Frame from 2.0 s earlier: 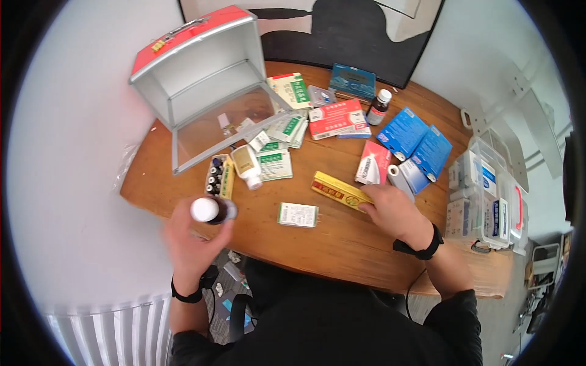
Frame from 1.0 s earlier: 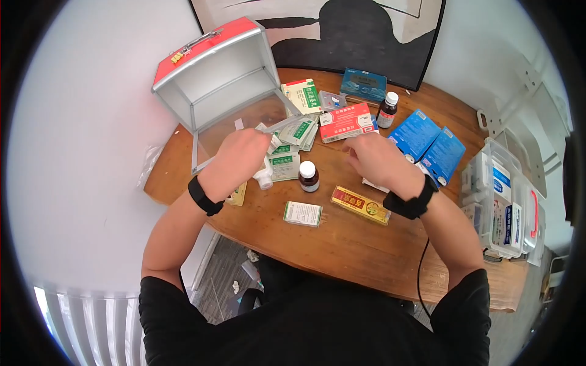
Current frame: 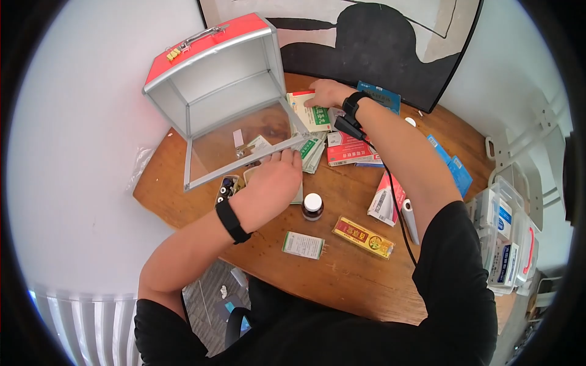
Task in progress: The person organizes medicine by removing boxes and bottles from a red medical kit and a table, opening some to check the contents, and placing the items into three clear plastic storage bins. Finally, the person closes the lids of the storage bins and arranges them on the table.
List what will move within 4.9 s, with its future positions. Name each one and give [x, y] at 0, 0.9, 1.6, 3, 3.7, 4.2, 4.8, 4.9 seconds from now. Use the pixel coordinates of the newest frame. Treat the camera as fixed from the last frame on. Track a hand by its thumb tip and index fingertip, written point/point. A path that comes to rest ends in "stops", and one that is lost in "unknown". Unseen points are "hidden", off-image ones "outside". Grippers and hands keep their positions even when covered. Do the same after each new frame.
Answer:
green and cream medicine box: [309, 111] [311, 121] [309, 123] [353, 100] [387, 184] [395, 275] [303, 325] [291, 319]
stack of green and white sachets: [310, 152] [314, 153] [308, 150] [349, 118] [391, 196] hidden hidden hidden
left hand: [284, 176]/[294, 151] [293, 167]/[305, 143] [295, 165]/[296, 150] [345, 130]/[340, 108] [350, 202]/[360, 191] [358, 319]/[379, 311] [297, 312]/[295, 296] [284, 303]/[280, 289]
right hand: [303, 106]/[312, 89] [315, 112]/[328, 106] [319, 113]/[328, 108] [357, 83]/[351, 91] [396, 155]/[385, 161] [406, 234]/[388, 236] [355, 209]/[359, 214] [339, 177]/[340, 176]

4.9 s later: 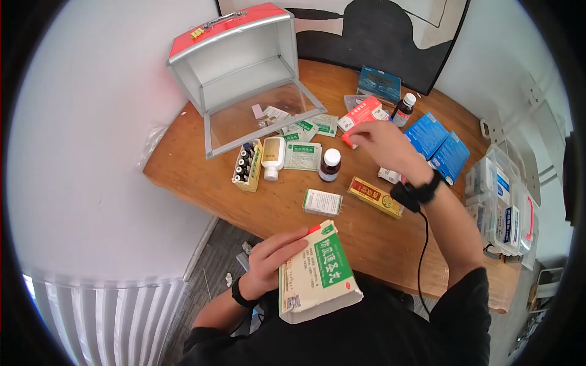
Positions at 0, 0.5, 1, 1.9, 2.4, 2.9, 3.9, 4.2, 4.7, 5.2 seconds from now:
green and cream medicine box: [318, 273] [299, 255] [299, 248] [298, 247] [304, 260] [379, 248] [383, 240] [391, 241] [396, 240] [403, 243]
bunch of green and white sachets: [303, 143] [300, 146] [300, 145] [313, 143] [352, 132] [443, 234] [453, 265] stops
left hand: [308, 260]/[306, 240] [290, 244]/[285, 228] [291, 239]/[287, 220] [290, 237]/[286, 219] [295, 248]/[292, 229] [341, 246]/[357, 227] [369, 266]/[381, 207] [374, 260]/[391, 208] [375, 254]/[398, 208] [380, 257]/[403, 213]
right hand: [354, 137]/[353, 139] [300, 143]/[307, 116] [292, 146]/[296, 117] [312, 138]/[317, 126] [350, 127]/[352, 120] [448, 235]/[457, 221] [452, 267]/[453, 254] [451, 269]/[453, 254] [449, 264]/[449, 251] [447, 258]/[446, 246]

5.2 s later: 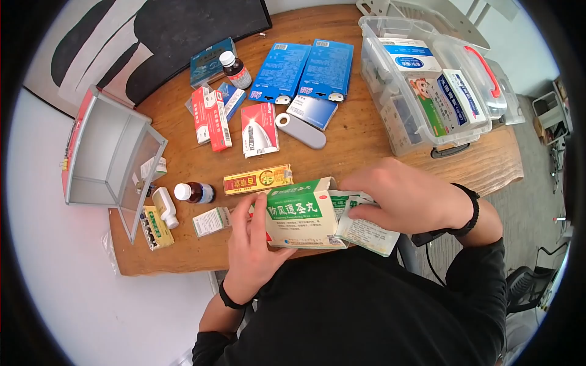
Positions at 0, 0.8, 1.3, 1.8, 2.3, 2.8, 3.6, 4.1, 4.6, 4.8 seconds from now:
green and cream medicine box: [301, 216] [300, 216] [298, 217] [288, 211] [288, 213] [291, 207] [299, 203] [289, 200] [293, 206] [298, 205]
bunch of green and white sachets: [363, 222] [359, 215] [345, 215] [338, 205] [345, 185] [366, 173] [322, 174] [319, 177] hidden hidden
left hand: [292, 239]/[265, 194] [298, 243]/[265, 191] [301, 246]/[263, 192] [302, 245]/[261, 191] [303, 249]/[260, 190] [296, 236]/[250, 191] [298, 230]/[254, 188] [297, 230]/[249, 188] [298, 236]/[255, 191] [298, 236]/[260, 191]
right hand: [356, 214]/[349, 197] [340, 213]/[322, 188] [326, 203]/[306, 191] [328, 183]/[319, 175] [345, 171]/[340, 165] [365, 173]/[355, 134] [319, 185]/[305, 136] [314, 226]/[313, 153] [320, 208]/[327, 159] [323, 212]/[328, 171]

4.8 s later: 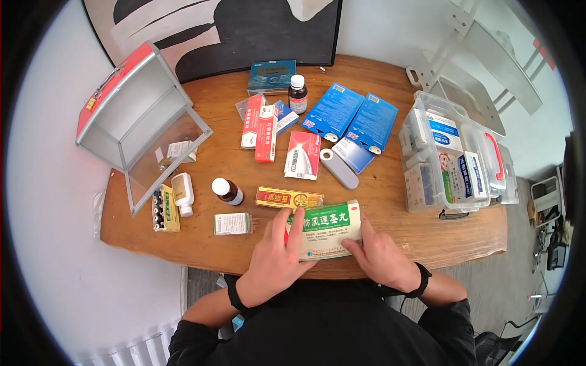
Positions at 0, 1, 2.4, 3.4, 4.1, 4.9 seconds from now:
green and cream medicine box: [326, 231] [325, 240] [318, 241] [323, 240] stops
yellow tray of small vials: [165, 209] [165, 209] [162, 209] [202, 211] [201, 218] [201, 218]
left hand: [315, 258]/[302, 210] [296, 277]/[291, 253] [173, 219]/[158, 214] [201, 226]/[190, 207] [224, 169]/[221, 141] [350, 119]/[329, 98]
right hand: [346, 242]/[358, 210] [349, 172]/[351, 152] [330, 235]/[331, 221] [344, 233]/[344, 220] [369, 164]/[375, 152] [373, 126]/[391, 123]

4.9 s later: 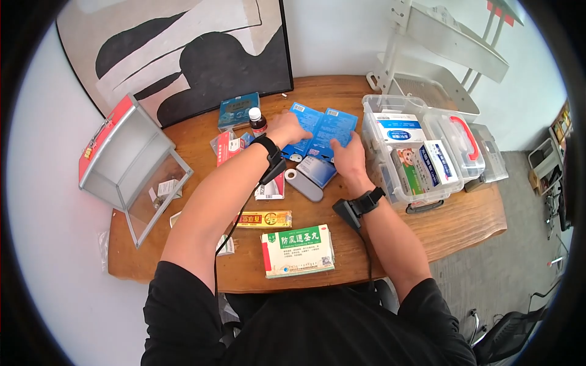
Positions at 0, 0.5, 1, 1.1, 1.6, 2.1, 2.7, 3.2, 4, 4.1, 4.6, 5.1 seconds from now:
blue fever patch box: [303, 127] [298, 124] [245, 159] [246, 180] [273, 181] [284, 180] [281, 180] [175, 172] [139, 138] [143, 137] [145, 133] [143, 132]
blue fever patch box: [334, 133] [324, 129] [294, 137] [285, 140] [292, 144] [288, 140] [280, 142] [176, 136] hidden hidden hidden hidden
left hand: [310, 137]/[290, 122] [295, 116]/[300, 105] [222, 135]/[242, 131] [219, 169]/[244, 153] [249, 189]/[249, 174] [262, 184]/[261, 172] [269, 190]/[260, 170] [179, 193]/[163, 151] [138, 136]/[133, 127] [146, 141]/[141, 132] [152, 142]/[146, 142] [149, 140]/[143, 152]
right hand: [330, 140]/[351, 132] [333, 140]/[334, 129] [302, 174]/[307, 135] [292, 182]/[297, 140] [301, 165]/[298, 152] [309, 156]/[303, 147] [292, 203]/[294, 163] [271, 231]/[260, 175] [368, 233]/[371, 208] [368, 231]/[372, 209] [358, 225]/[359, 212] [350, 235]/[352, 216]

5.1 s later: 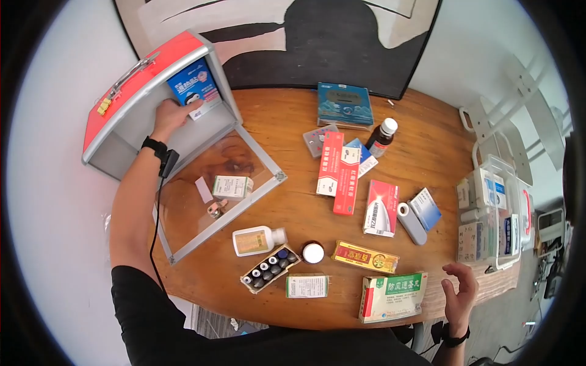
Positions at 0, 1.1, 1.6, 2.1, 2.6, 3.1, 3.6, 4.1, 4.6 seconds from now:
teal medicine box: [345, 105] [345, 105] [351, 110] [353, 113] [339, 87] [445, 244] [233, 198] [159, 123] [163, 119]
left hand: [200, 102]/[186, 115] [344, 117]/[314, 92] [346, 119]/[331, 76] [334, 129]/[362, 92] [322, 110]/[340, 60] [379, 301]/[479, 237] [206, 216]/[195, 175] [152, 136]/[142, 129] [154, 131]/[145, 126]
right hand: [442, 285]/[450, 269] [443, 301]/[453, 284] [442, 293]/[451, 276] [441, 292]/[450, 276] [449, 289]/[459, 273] [446, 280]/[445, 227] [390, 311]/[408, 253] [456, 292]/[463, 272] [454, 284]/[456, 270]

